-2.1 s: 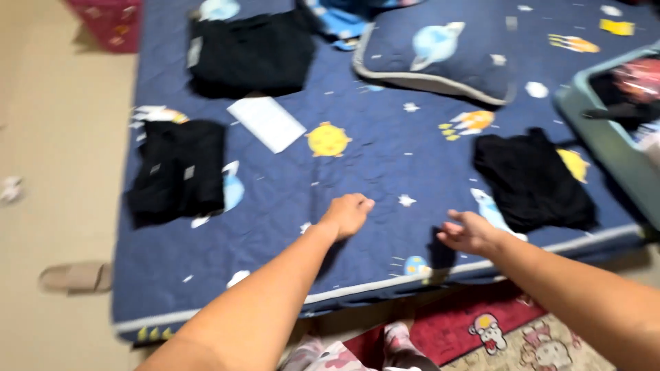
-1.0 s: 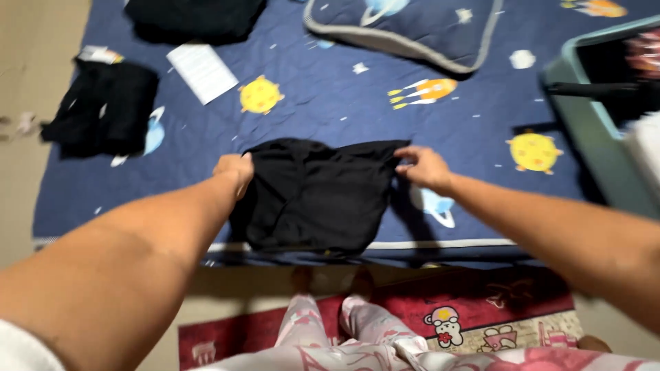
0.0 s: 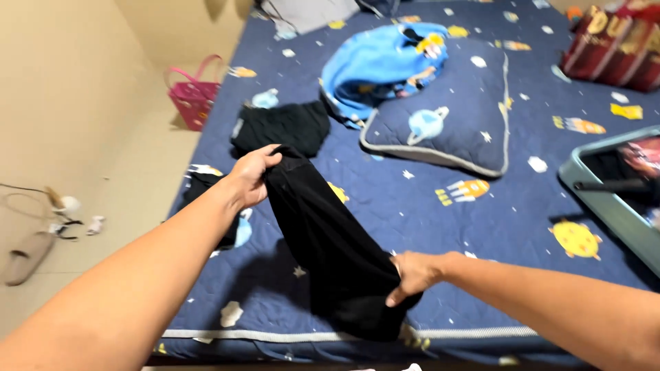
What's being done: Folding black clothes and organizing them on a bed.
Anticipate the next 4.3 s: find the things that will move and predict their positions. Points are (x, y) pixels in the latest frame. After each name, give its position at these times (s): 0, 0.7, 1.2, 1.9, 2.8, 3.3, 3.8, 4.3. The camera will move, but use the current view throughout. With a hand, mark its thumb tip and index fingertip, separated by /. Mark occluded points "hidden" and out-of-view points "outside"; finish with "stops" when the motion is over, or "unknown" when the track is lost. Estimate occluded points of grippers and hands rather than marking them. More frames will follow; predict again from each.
black T-shirt: (335, 247) (336, 126) (352, 227) (356, 215) (359, 127) (385, 112) (392, 111) (408, 101)
left hand: (279, 151)/(289, 145) (220, 72)/(233, 71) (265, 263)/(261, 259) (251, 232)/(250, 239) outside outside (199, 8)/outside (207, 29)/(210, 22)
right hand: (388, 303)/(371, 275) (503, 160)/(488, 152) (471, 262)/(472, 252) (474, 257)/(477, 262) (610, 28)/(597, 36) outside outside outside

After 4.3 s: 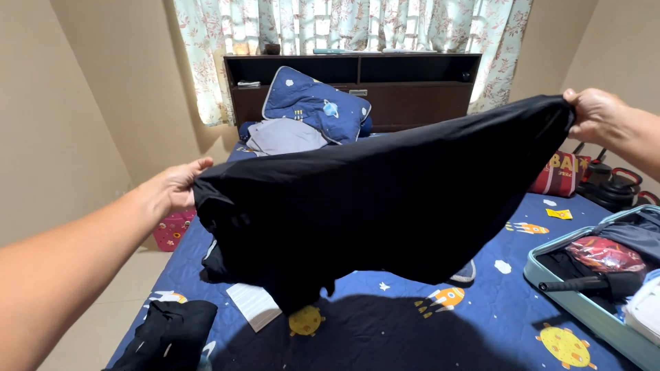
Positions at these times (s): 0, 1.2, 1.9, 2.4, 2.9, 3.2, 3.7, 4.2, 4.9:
black T-shirt: (376, 206) (342, 229) (376, 202) (378, 169) (373, 229) (354, 305) (363, 317) (356, 289) (354, 239)
left hand: (213, 165)/(215, 161) (175, 134)/(211, 127) (218, 125)/(234, 122) (227, 93)/(244, 80) (248, 218)/(249, 216) (224, 336)/(243, 323) (233, 328)/(237, 321) (212, 305)/(218, 317) (209, 243)/(207, 243)
right hand: (561, 96)/(559, 96) (545, 137)/(524, 141) (567, 71)/(565, 62) (574, 71)/(557, 63) (536, 210)/(523, 206) (526, 319)/(514, 310) (492, 274)/(486, 277) (470, 254)/(466, 257) (468, 216)/(472, 209)

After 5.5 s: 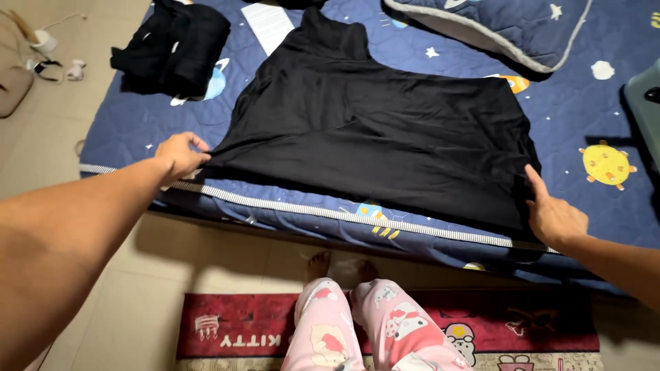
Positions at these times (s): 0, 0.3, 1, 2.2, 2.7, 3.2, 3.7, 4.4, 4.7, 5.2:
black T-shirt: (376, 134) (371, 137) (360, 125) (369, 149) (371, 139) (373, 164) (372, 166) (335, 161) (308, 141) (303, 148)
left hand: (207, 157)/(202, 153) (208, 159)/(201, 152) (263, 96)/(293, 123) (288, 47)/(278, 59) (272, 20)/(275, 28) (244, 121)/(243, 127) (229, 100)/(221, 97) (305, 97)/(312, 109) (309, 125)/(308, 129) (257, 129)/(230, 99)
right hand: (523, 203)/(533, 166) (527, 218)/(523, 178) (301, 105)/(299, 85) (485, 100)/(492, 89) (505, 117)/(505, 114) (516, 200)/(509, 195) (528, 193)/(527, 187) (411, 157)/(436, 141) (314, 146)/(314, 139) (364, 159)/(381, 155)

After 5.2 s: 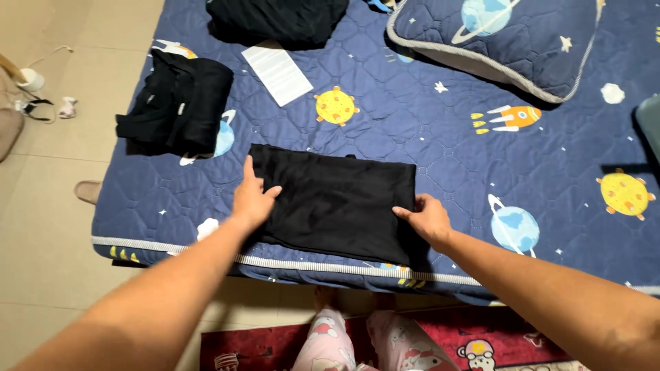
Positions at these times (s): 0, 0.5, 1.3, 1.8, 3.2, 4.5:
black T-shirt: (332, 204) (327, 196) (321, 184) (300, 189) (266, 183) (247, 113)
left hand: (284, 192)/(251, 160) (412, 233)/(385, 198) (364, 200)/(360, 194) (335, 205)/(325, 205) (262, 201)/(270, 214) (220, 75)/(240, 100)
right hand: (396, 209)/(412, 200) (386, 203)/(393, 209) (407, 186)/(374, 192) (350, 185)/(329, 184) (290, 185)/(256, 183) (223, 89)/(226, 106)

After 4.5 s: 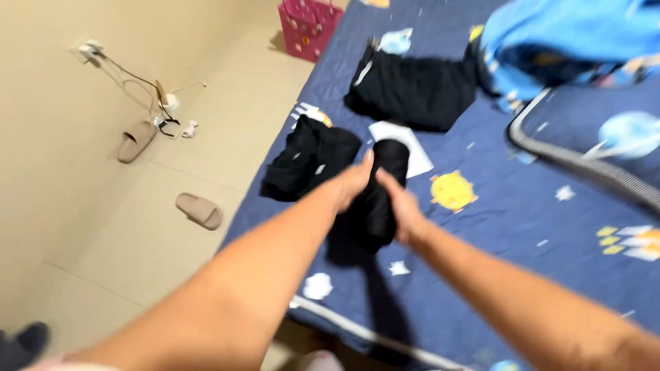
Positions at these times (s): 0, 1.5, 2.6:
black T-shirt: (384, 194) outside hidden
bundle of rolled black clothes: (309, 160) outside hidden
left hand: (371, 153)/(369, 172) outside unknown
right hand: (380, 173)/(368, 182) outside unknown

